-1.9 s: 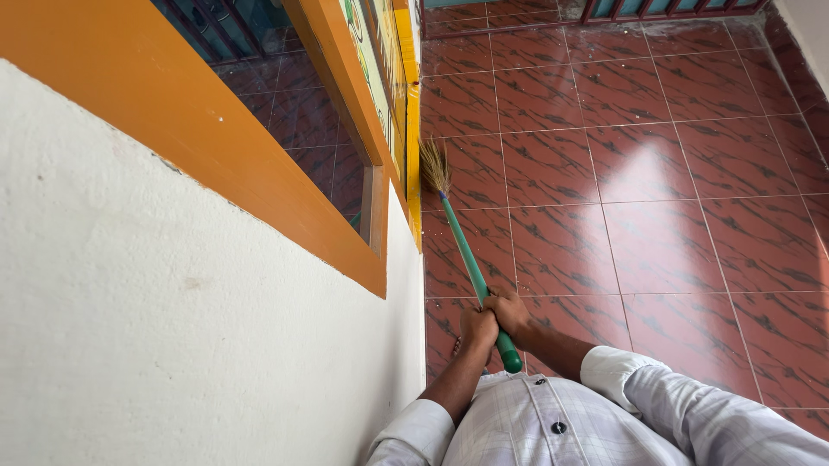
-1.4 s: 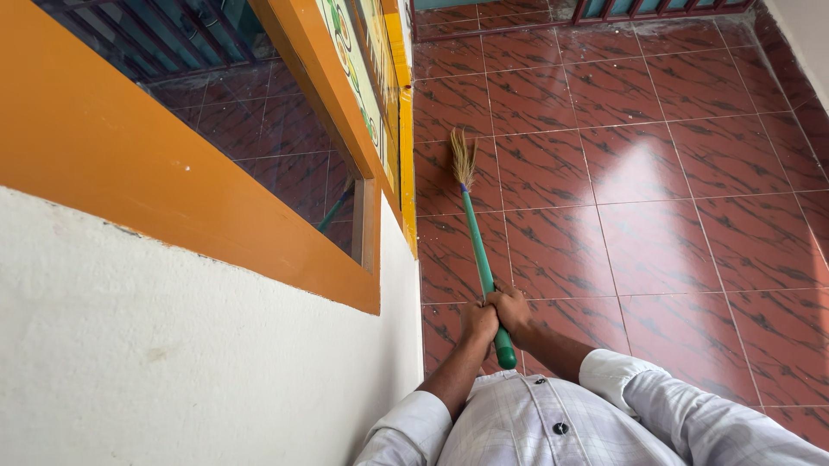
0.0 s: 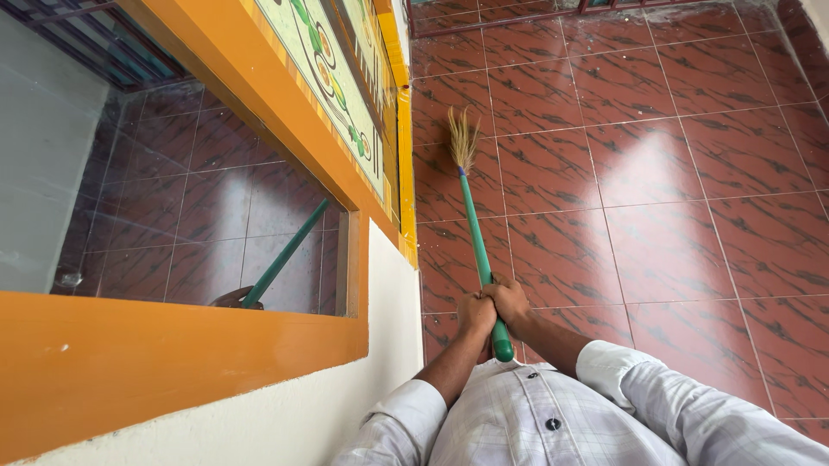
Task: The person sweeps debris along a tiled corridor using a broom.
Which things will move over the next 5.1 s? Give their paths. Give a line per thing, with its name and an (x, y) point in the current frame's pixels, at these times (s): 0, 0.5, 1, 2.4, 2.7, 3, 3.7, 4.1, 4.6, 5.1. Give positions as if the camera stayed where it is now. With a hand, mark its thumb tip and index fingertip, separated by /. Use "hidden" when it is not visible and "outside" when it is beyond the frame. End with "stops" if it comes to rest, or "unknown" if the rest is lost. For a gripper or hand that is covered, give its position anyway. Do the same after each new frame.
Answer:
grass broom with green handle: (477, 234) (455, 229) (469, 226) (474, 223) (473, 210) (459, 219) (477, 208) (463, 199) (476, 188) (474, 168)
left hand: (489, 295)/(496, 306) (480, 285)/(486, 296) (478, 286)/(483, 298) (492, 282)/(499, 292) (490, 280)/(495, 290) (485, 277)/(493, 284) (490, 268)/(495, 281) (486, 258)/(493, 268) (490, 247)/(494, 259) (486, 234)/(491, 243)
right hand: (483, 290)/(482, 289) (473, 282)/(466, 274) (473, 281)/(479, 268) (486, 278)/(490, 263) (482, 277)/(488, 258) (477, 275)/(474, 261) (484, 263)/(486, 249) (481, 256)/(479, 241) (486, 241)/(490, 229) (480, 228)/(485, 213)

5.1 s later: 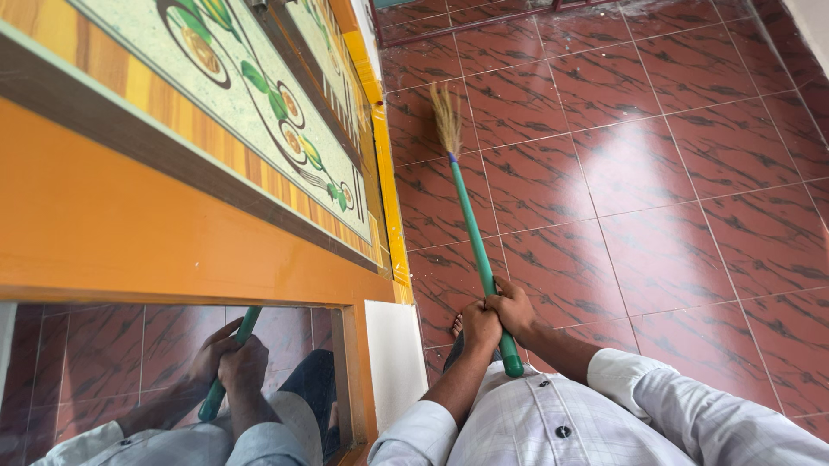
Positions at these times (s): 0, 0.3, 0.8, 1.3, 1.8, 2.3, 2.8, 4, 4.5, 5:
grass broom with green handle: (474, 230) (470, 241) (486, 227) (460, 212) (451, 220) (460, 205) (456, 202) (467, 190) (465, 184) (468, 178)
left hand: (495, 305)/(502, 313) (489, 305)/(497, 312) (493, 297)/(502, 308) (474, 278)/(479, 287) (460, 278)/(467, 288) (465, 269)/(471, 274) (465, 261)/(472, 270) (473, 251)/(479, 259) (474, 250)/(479, 262) (488, 235)/(494, 250)
right hand: (490, 303)/(490, 278) (485, 302)/(483, 281) (489, 291)/(498, 270) (469, 271)/(476, 253) (453, 270)/(458, 262) (463, 260)/(471, 244) (461, 252)/(467, 238) (469, 241)/(478, 227) (470, 239)/(477, 227) (482, 230)/(485, 219)

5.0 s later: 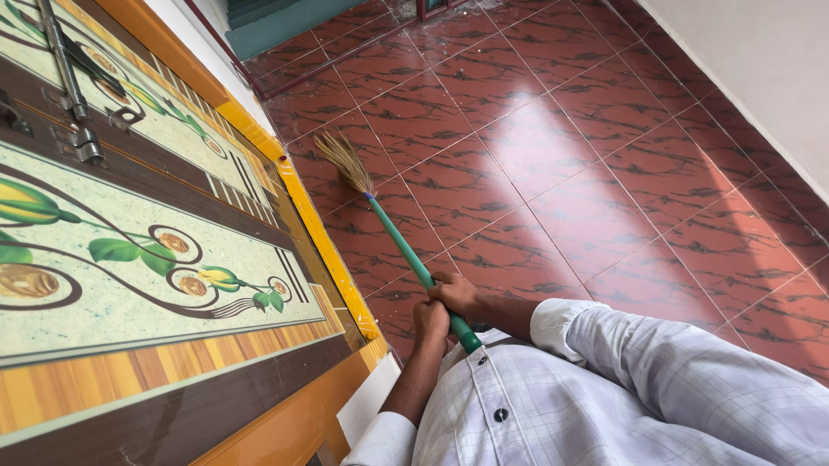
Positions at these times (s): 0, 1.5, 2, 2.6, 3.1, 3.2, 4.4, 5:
grass broom with green handle: (402, 242) (389, 240) (386, 238) (398, 235) (383, 236) (382, 236) (379, 198) (383, 192)
left hand: (440, 294)/(451, 305) (427, 289)/(438, 299) (427, 292)/(437, 297) (428, 291)/(439, 298) (424, 292)/(437, 296) (423, 293)/(435, 299) (409, 256)/(420, 263) (414, 242)/(424, 250)
right hand: (433, 293)/(432, 276) (420, 293)/(419, 272) (418, 294)/(417, 272) (420, 290)/(422, 272) (419, 292)/(417, 267) (418, 291)/(417, 267) (402, 254)/(404, 249) (407, 238)/(407, 235)

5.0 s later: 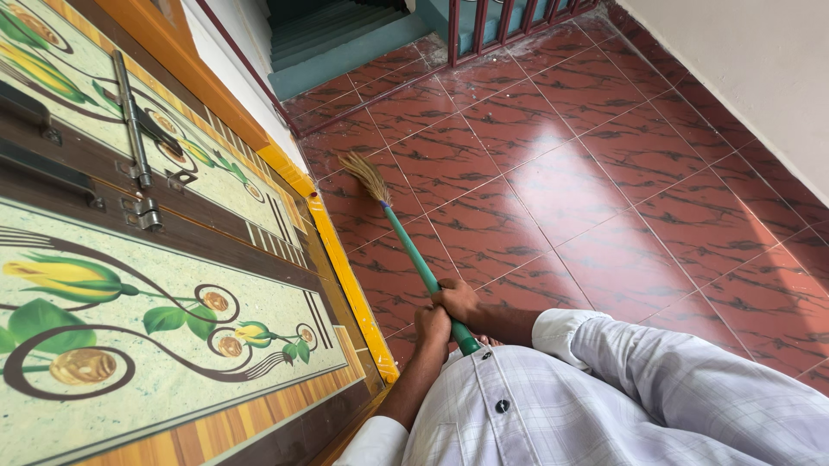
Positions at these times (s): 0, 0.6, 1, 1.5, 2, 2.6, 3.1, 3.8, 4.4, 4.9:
grass broom with green handle: (413, 251) (410, 229) (401, 242) (414, 233) (395, 237) (375, 241) (375, 226) (379, 212) (368, 214) (390, 199)
left hand: (442, 302)/(451, 311) (443, 292)/(452, 303) (438, 296)/(447, 305) (440, 293)/(449, 302) (432, 296)/(441, 305) (412, 289)/(422, 297) (410, 285)/(420, 290) (405, 264)/(415, 274) (403, 262)/(411, 270) (407, 256)/(417, 265)
right hand: (435, 299)/(435, 295) (434, 291)/(435, 273) (429, 293)/(427, 288) (430, 292)/(433, 282) (421, 295)/(422, 277) (403, 288)/(404, 271) (400, 283)/(404, 278) (397, 262)/(401, 256) (393, 261)/(395, 247) (402, 251)/(406, 247)

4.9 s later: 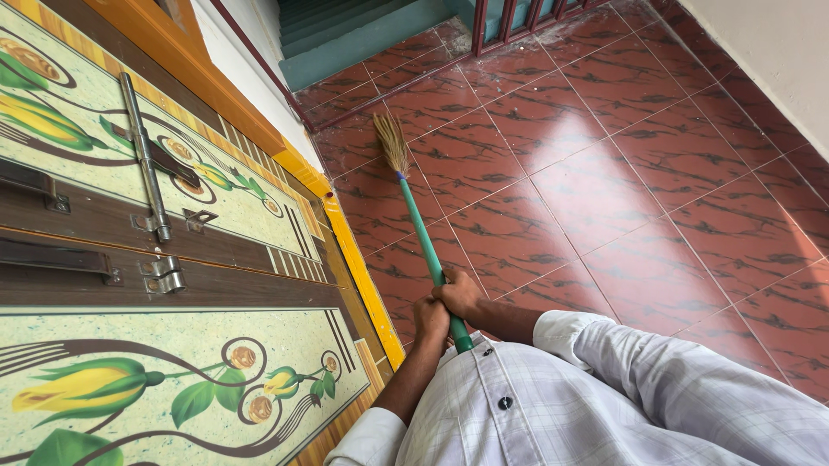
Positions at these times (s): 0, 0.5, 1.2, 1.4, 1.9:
grass broom with green handle: (422, 233) (399, 231) (417, 222) (410, 220) (397, 223)
left hand: (440, 296)/(450, 306) (433, 295)/(445, 304) (437, 289)/(448, 299) (435, 289)/(446, 299) (430, 284)/(439, 291)
right hand: (436, 293)/(439, 285) (425, 294)/(427, 277) (432, 287)/(435, 273) (428, 287)/(433, 278) (423, 282)/(426, 264)

